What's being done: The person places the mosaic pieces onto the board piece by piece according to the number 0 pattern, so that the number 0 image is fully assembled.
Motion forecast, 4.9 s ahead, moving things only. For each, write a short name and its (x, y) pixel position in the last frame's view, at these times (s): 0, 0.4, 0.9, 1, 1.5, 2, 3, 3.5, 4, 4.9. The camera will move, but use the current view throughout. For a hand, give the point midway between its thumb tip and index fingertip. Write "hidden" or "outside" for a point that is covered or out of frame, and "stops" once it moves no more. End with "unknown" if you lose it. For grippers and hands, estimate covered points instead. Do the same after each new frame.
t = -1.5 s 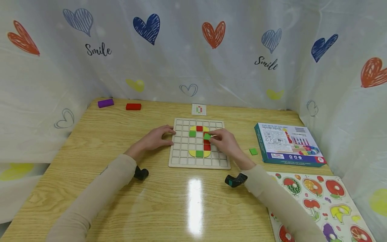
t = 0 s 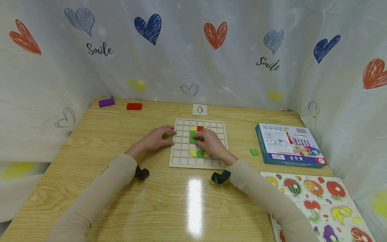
green square mosaic tile: (254, 152) (254, 152) (254, 152) (254, 152) (250, 151) (247, 150) (243, 149) (242, 148) (242, 148) (223, 143)
right hand: (192, 140) (192, 140) (201, 137) (208, 136) (241, 141) (240, 143) (243, 149) (243, 148) (242, 148) (223, 144)

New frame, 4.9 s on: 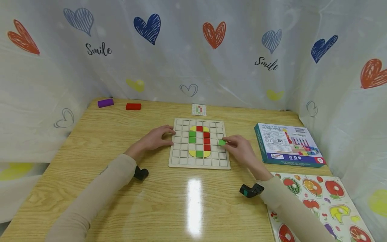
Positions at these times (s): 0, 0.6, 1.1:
green square mosaic tile: (222, 143) (200, 145) (194, 146)
right hand: (222, 143) (199, 145) (193, 146)

